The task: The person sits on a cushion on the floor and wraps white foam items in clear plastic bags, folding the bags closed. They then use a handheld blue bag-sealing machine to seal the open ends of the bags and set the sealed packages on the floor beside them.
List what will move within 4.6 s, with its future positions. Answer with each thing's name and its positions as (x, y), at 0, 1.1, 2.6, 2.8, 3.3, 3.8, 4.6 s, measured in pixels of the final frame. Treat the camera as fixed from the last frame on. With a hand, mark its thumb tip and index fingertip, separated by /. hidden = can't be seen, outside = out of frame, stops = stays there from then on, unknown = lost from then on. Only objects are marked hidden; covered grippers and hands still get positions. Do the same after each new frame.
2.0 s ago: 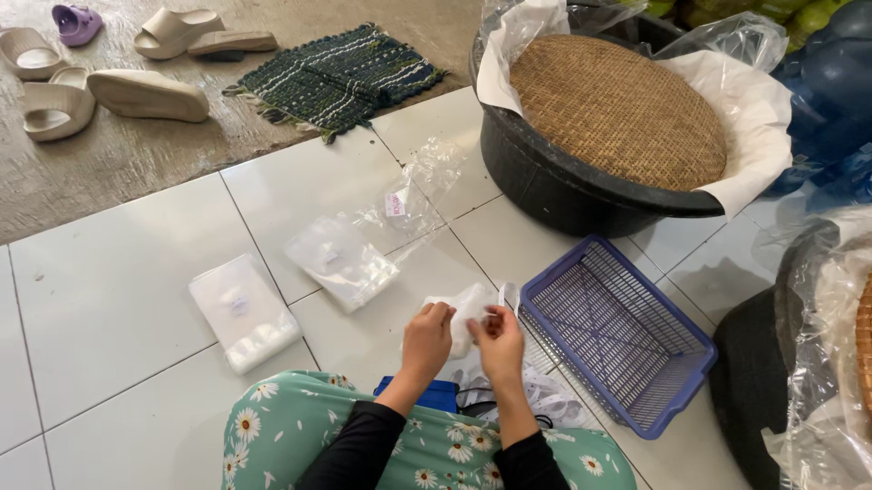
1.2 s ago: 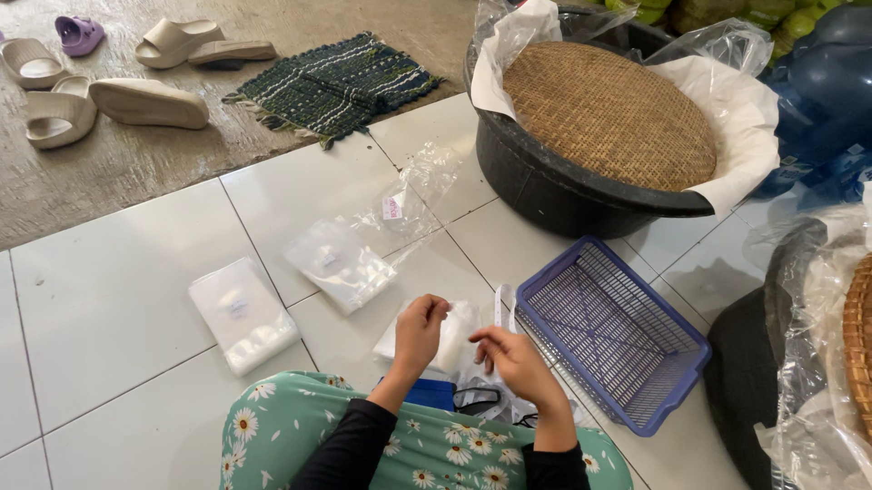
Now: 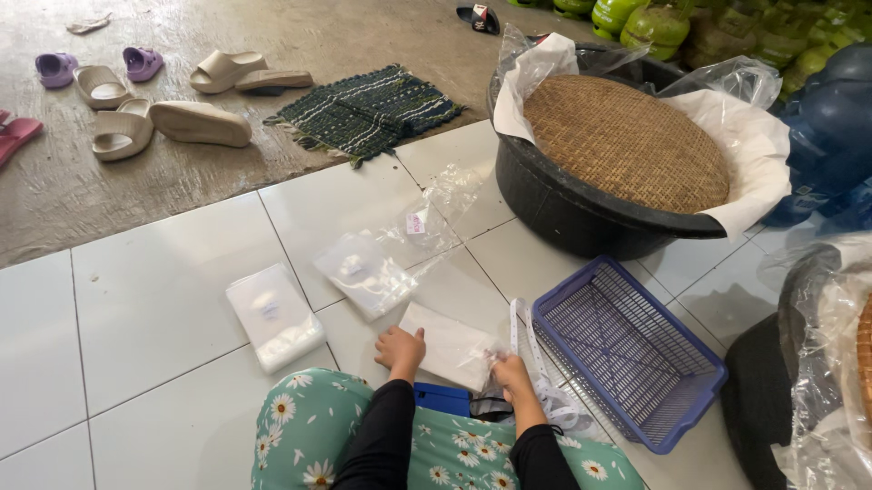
stack of clear plastic bags: (450, 347) (473, 318) (501, 369) (509, 371) (517, 375) (516, 386) (512, 384)
clear outer plastic wrapper: (455, 350) (477, 319) (508, 372) (514, 373) (517, 371) (518, 379) (519, 385)
left hand: (422, 326)/(388, 328) (421, 292)/(419, 273) (454, 301)/(459, 312) (454, 309)/(453, 314) (449, 298)/(447, 302) (474, 322)/(464, 323) (481, 326)/(470, 326)
right hand: (481, 347)/(479, 347) (514, 357)/(518, 321) (525, 412)/(538, 384) (536, 414)/(550, 389) (548, 416)/(564, 392) (537, 419)/(561, 396) (549, 404)/(561, 382)

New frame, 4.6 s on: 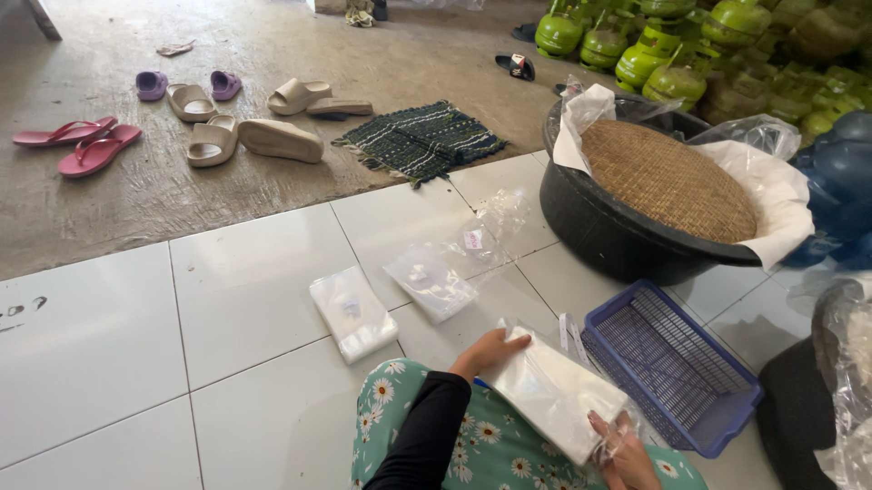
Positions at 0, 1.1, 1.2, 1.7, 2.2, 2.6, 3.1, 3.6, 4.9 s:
stack of clear plastic bags: (556, 395) (545, 368) (542, 364) (543, 370) (545, 380) (545, 387) (548, 402) (594, 424) (660, 354)
clear outer plastic wrapper: (563, 396) (566, 367) (569, 365) (572, 370) (567, 377) (563, 379) (565, 393) (527, 345) (531, 331)
left hand: (530, 337)/(514, 339) (506, 306)/(503, 307) (503, 302)/(496, 303) (503, 305)/(504, 308) (510, 312)/(510, 313) (517, 320)/(516, 321) (517, 320)/(515, 337) (475, 305)/(475, 321) (483, 309)/(452, 282)
right hand: (593, 415)/(600, 398) (620, 429)/(608, 413) (624, 443)/(605, 425) (577, 456)/(631, 379) (600, 432)/(596, 415) (575, 426)/(600, 424) (575, 442)/(587, 420) (634, 462)/(646, 439) (692, 406)/(699, 388)

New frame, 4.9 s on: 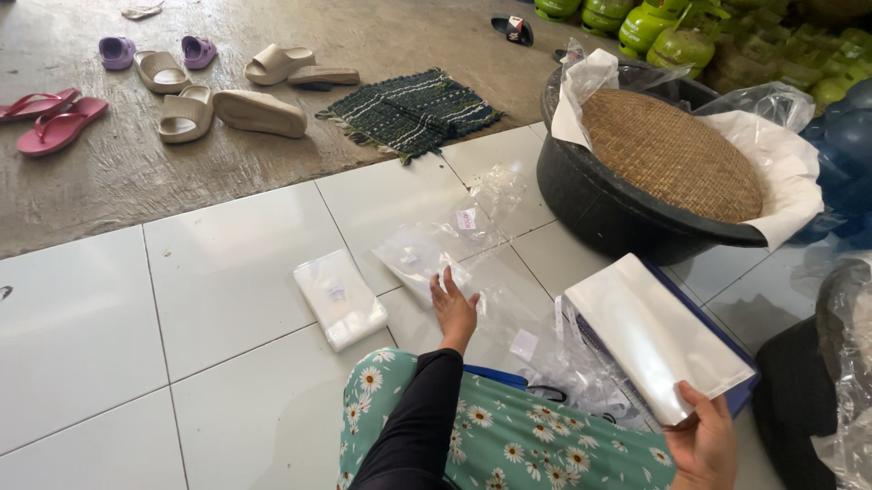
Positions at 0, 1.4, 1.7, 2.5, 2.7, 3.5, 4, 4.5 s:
stack of clear plastic bags: (657, 336) (538, 305) (516, 305) (525, 318) (517, 318) (499, 312) stops
clear outer plastic wrapper: (525, 333) (515, 311) (530, 309) stops
blue handheld label gun: (496, 377) (496, 377) (496, 377) (496, 377) (496, 377) (496, 377) (507, 390) (509, 393)
left hand: (477, 291)/(445, 264) (473, 321)/(462, 312) (467, 300)/(456, 296) (518, 321)/(498, 293) (508, 302)/(486, 294) (489, 319)/(462, 319) (488, 312)/(462, 309) (481, 297)/(461, 292)
right hand: (688, 389)/(695, 370) (565, 337)/(563, 327) (539, 338)/(547, 319) (545, 329)/(532, 321) (526, 325)/(519, 314) (494, 391)/(487, 388) (532, 413)/(525, 378) (524, 412)/(518, 386)

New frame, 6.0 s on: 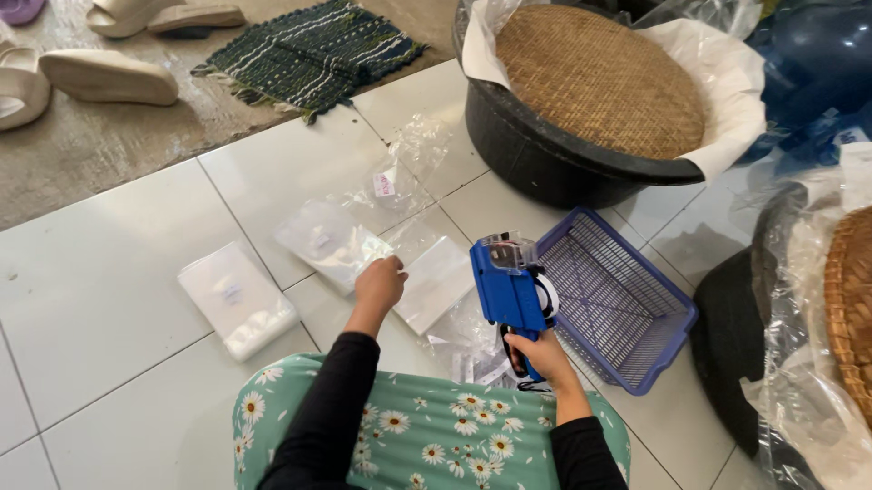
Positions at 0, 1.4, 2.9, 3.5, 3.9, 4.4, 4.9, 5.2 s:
blue handheld label gun: (510, 290) (484, 326) (630, 289) (509, 281) (465, 294) (461, 304) (516, 282) (573, 283)
single clear plastic bag: hidden hidden (555, 277) (581, 296) (581, 296) (581, 296) (581, 296) hidden
single clear plastic bag: hidden hidden hidden hidden hidden hidden (432, 277) (471, 262)
left hand: (403, 275)/(398, 268) (416, 303)/(404, 271) (553, 290)/(533, 288) (398, 293)/(381, 276) (413, 300)/(397, 283) (414, 299)/(393, 283) (404, 278)/(397, 272) (435, 260)/(436, 262)
right hand: (509, 337)/(510, 336) (509, 376)/(513, 375) (593, 343)/(575, 323) (504, 328)/(500, 329) (479, 340)/(479, 342) (483, 351)/(490, 350) (514, 339)/(507, 329) (550, 345)/(530, 329)

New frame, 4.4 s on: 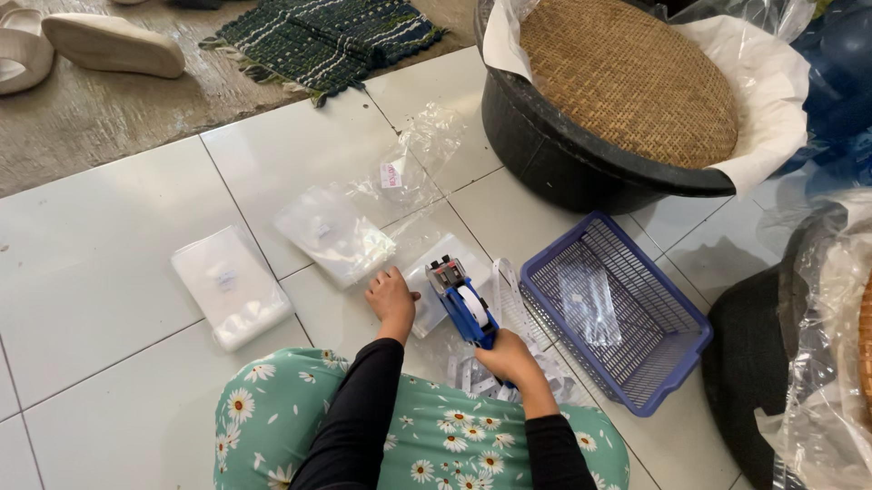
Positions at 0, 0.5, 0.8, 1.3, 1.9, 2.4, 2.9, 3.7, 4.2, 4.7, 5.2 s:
blue handheld label gun: (463, 304) (520, 286) (579, 292) (564, 284) (477, 288) (468, 291) (508, 311) (554, 276) (538, 274) (472, 282) (461, 285)
single clear plastic bag: hidden (435, 274) (477, 261) (526, 279) (586, 301) (586, 301) (586, 301) hidden hidden hidden hidden
single clear plastic bag: hidden hidden hidden hidden hidden hidden (435, 276) (484, 283) (592, 301) stops
left hand: (416, 294)/(395, 277) (406, 272)/(400, 266) (440, 256)/(441, 258) (491, 261)/(490, 241) (412, 289)/(404, 264) (412, 293)/(407, 269) (406, 276)/(398, 271) (459, 263)/(456, 268) (482, 270)/(481, 255) (409, 279)/(397, 263) (412, 282)/(402, 272)
right hand: (483, 353)/(491, 353) (516, 345)/(509, 334) (554, 355)/(533, 337) (539, 345)/(528, 327) (484, 335)/(488, 339) (487, 338)/(492, 339) (519, 359)/(520, 346) (537, 337)/(525, 316) (525, 333)/(516, 317) (482, 330)/(484, 334) (480, 332)/(484, 333)

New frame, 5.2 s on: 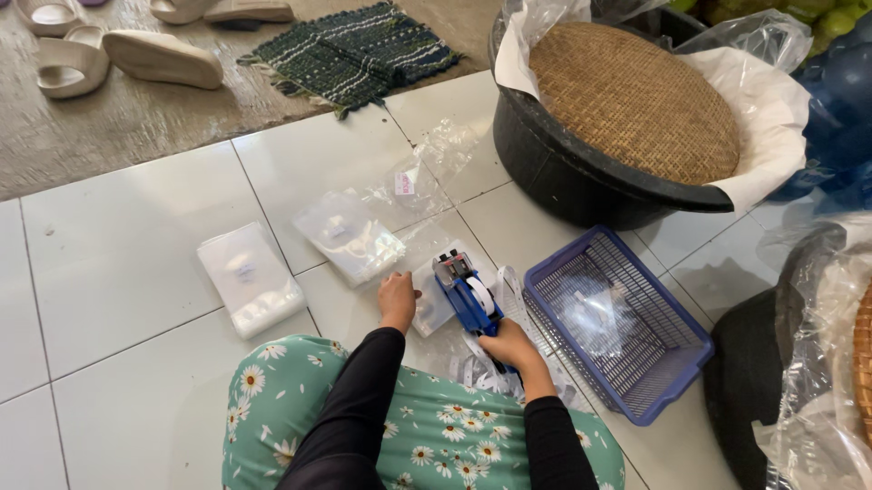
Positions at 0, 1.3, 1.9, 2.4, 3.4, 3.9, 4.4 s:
blue handheld label gun: (467, 294) (561, 291) (497, 295) (473, 303) (530, 298) (534, 291) (539, 290)
single clear plastic bag: hidden hidden hidden hidden (442, 280) (452, 260) (597, 316)
left hand: (419, 289)/(410, 279) (524, 283)/(521, 282) (416, 296)/(406, 274) (420, 300)/(411, 279) (409, 280)/(404, 276) (430, 252)/(429, 261) (514, 278)/(512, 279)
right hand: (484, 341)/(489, 342) (549, 354)/(531, 340) (501, 345)/(500, 339) (490, 351)/(494, 342) (529, 356)/(525, 342) (528, 357)/(518, 336) (531, 356)/(518, 336)

